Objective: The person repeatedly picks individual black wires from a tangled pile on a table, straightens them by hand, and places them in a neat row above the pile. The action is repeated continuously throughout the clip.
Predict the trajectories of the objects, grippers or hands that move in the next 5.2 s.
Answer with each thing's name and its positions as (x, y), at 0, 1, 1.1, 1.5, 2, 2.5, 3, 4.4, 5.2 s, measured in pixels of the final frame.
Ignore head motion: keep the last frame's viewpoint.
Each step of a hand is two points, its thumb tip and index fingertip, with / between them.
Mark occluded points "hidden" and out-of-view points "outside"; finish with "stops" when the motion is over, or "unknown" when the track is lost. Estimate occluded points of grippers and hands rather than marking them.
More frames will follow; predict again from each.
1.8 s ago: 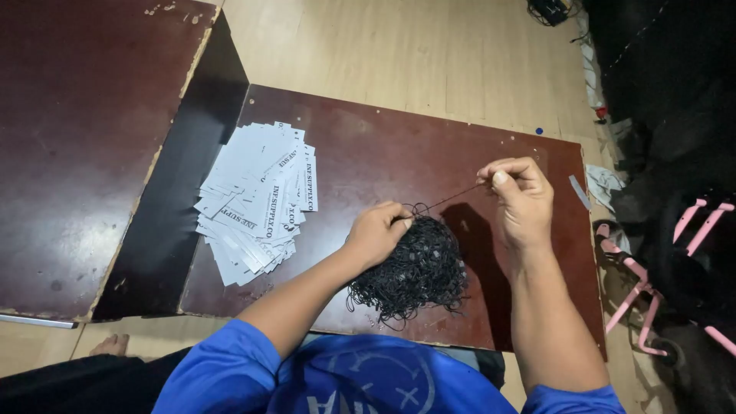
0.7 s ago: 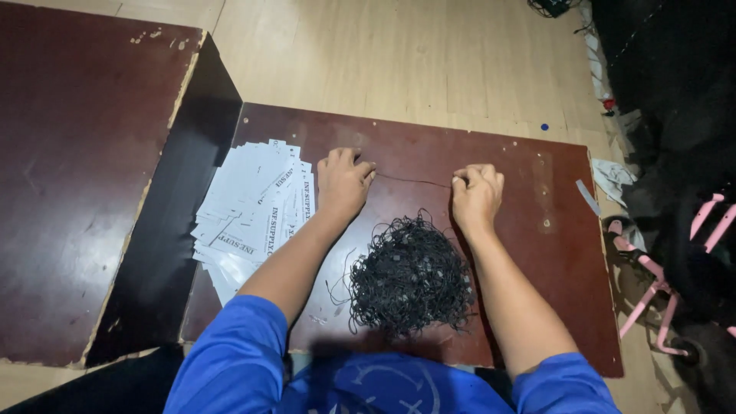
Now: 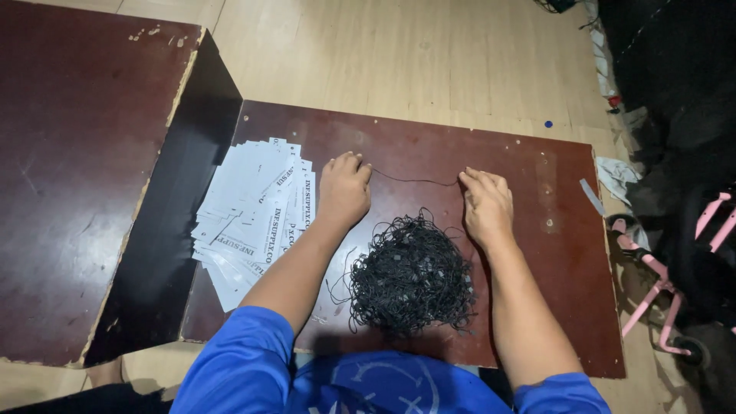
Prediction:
thin black wire: (415, 181) (419, 149) stops
thin black wire: hidden hidden hidden hidden hidden hidden hidden (446, 202) (427, 218)
left hand: (364, 179)/(370, 169) (379, 168)/(368, 145) (379, 168)/(369, 145) (379, 168)/(369, 146) (379, 167)/(369, 144) (380, 167)/(370, 143) (379, 165)/(369, 135) (416, 223)/(416, 230) (414, 216)/(412, 222)
right hand: (468, 193)/(461, 179) (453, 178)/(469, 156) (453, 178)/(469, 156) (457, 181)/(469, 153) (455, 173)/(464, 151) (457, 174)/(469, 155) (463, 172)/(472, 150) (491, 199)/(480, 207) (436, 239)/(427, 244)

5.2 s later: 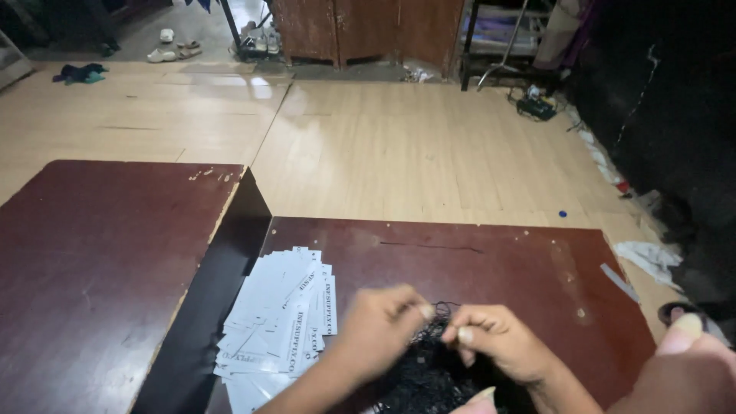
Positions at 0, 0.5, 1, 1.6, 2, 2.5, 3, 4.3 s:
thin black wire: (443, 310) (426, 272) (424, 262) (428, 258) (429, 250) (432, 252) (429, 253) (429, 246)
left hand: (429, 310)/(428, 316) (381, 270)/(375, 269) (369, 265)/(370, 245) (387, 275)/(380, 257) (405, 271)/(382, 248) (406, 270)/(382, 243) (406, 271)/(382, 246) (399, 268)/(378, 241)
right hand: (456, 333)/(448, 339) (474, 273)/(470, 266) (486, 270)/(478, 255) (480, 275)/(479, 257) (467, 273)/(481, 252) (467, 272)/(485, 246) (464, 269)/(470, 251) (472, 319)/(468, 309)

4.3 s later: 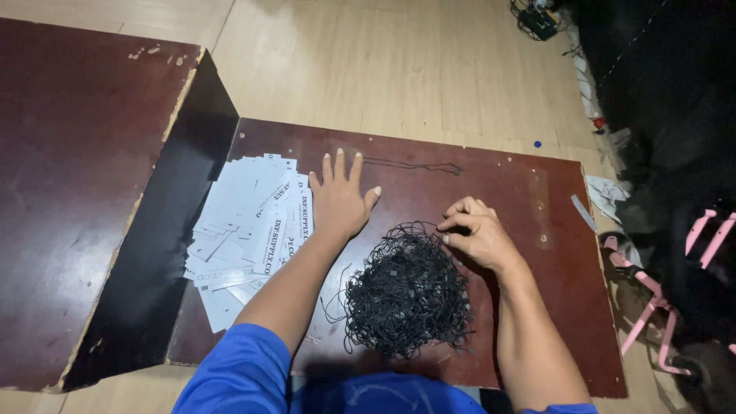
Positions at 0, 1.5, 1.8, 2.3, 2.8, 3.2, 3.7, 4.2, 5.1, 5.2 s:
thin black wire: (430, 225) (448, 217) (464, 209) (416, 185) (411, 181) (410, 180) (413, 173) (414, 173) (414, 167) (415, 167)
left hand: (379, 186)/(358, 156) (447, 235)/(451, 207) (431, 234)/(437, 236) (367, 185)/(361, 185) (348, 180)/(351, 167) (369, 187)/(364, 171) (376, 189)/(364, 167) (376, 188)/(365, 166) (379, 184)/(364, 159) (380, 183)/(364, 159)
right hand: (444, 240)/(442, 231) (456, 205)/(457, 210) (513, 186)/(512, 191) (469, 187)/(468, 181) (469, 194)/(466, 186) (455, 199)/(455, 187) (451, 197)/(461, 176) (456, 192)/(466, 174) (448, 196)/(460, 176) (448, 196)/(460, 176)

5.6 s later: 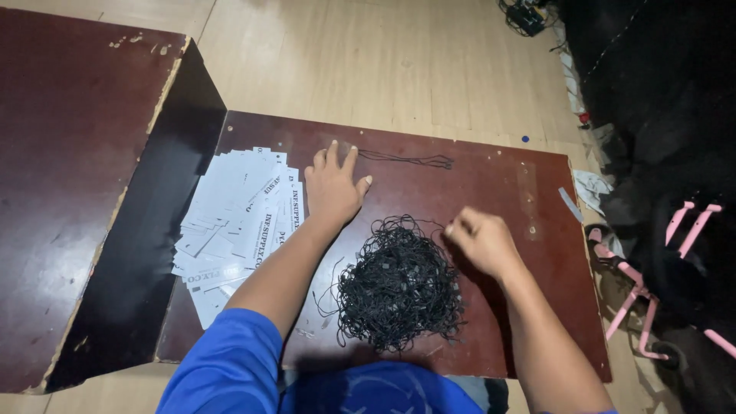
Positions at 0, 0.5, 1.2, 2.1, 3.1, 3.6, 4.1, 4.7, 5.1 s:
thin black wire: hidden (434, 222) (434, 210) (396, 195) (401, 184) (400, 182) (401, 182) (405, 166) (406, 164)
left hand: (369, 179)/(354, 151) (388, 183)/(383, 162) (432, 209)/(425, 159) (358, 197)/(357, 200) (362, 185)/(356, 183) (356, 191)/(349, 174) (373, 194)/(351, 170) (377, 180)/(355, 152) (376, 178)/(354, 152)
right hand: (452, 233)/(457, 232) (457, 250)/(460, 247) (455, 198)/(444, 193) (461, 195)/(458, 183) (438, 194)/(436, 183) (450, 200)/(451, 185) (442, 199)/(447, 185) (439, 193)/(451, 174) (443, 193)/(454, 171)

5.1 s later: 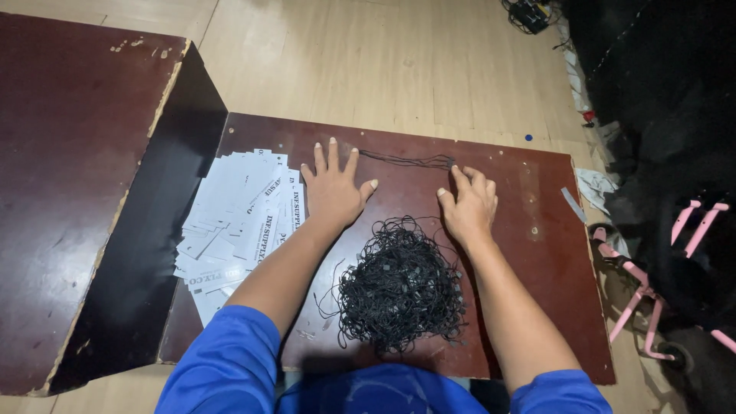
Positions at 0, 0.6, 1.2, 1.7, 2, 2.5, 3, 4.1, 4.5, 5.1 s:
thin black wire: hidden hidden hidden hidden hidden hidden (436, 215) (402, 185) (400, 184) (402, 172)
left hand: (376, 179)/(353, 153) (355, 179)/(346, 151) (360, 179)/(352, 155) (361, 180)/(347, 151) (361, 181)/(347, 153) (362, 180)/(352, 156) (369, 180)/(361, 149) (360, 182)/(353, 177) (340, 182)/(344, 169) (365, 187)/(352, 166)
right hand: (442, 194)/(454, 171) (454, 267)/(457, 261) (453, 276)/(462, 274) (454, 200)/(448, 177) (451, 195)/(444, 174) (449, 194)/(446, 171) (456, 197)/(449, 202) (442, 188)/(443, 184) (458, 194)/(451, 184) (441, 196)/(450, 179)

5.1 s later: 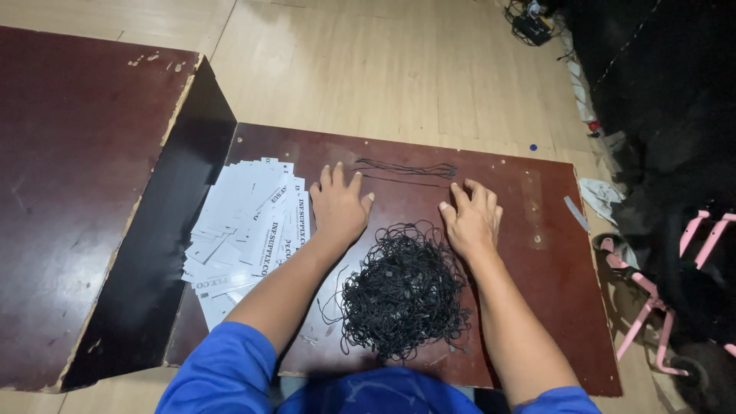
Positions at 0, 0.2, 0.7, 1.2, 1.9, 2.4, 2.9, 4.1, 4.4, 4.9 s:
thin black wire: hidden hidden hidden (423, 228) (457, 235) (408, 203) (401, 191) (405, 176) stops
left hand: (369, 196)/(357, 176) (374, 193)/(354, 170) (378, 190)/(356, 166) (374, 185)/(351, 159) (450, 246)/(457, 231) (367, 198)/(361, 197) (340, 183)/(346, 168) (377, 191)/(358, 170) stops
right hand: (444, 205)/(454, 189) (439, 205)/(453, 186) (436, 201)/(453, 179) (428, 248)/(431, 241) (468, 214)/(466, 212) (453, 202)/(453, 195) (463, 202)/(458, 192) (435, 204)/(452, 183) (438, 201)/(456, 175) (435, 191)/(451, 155)

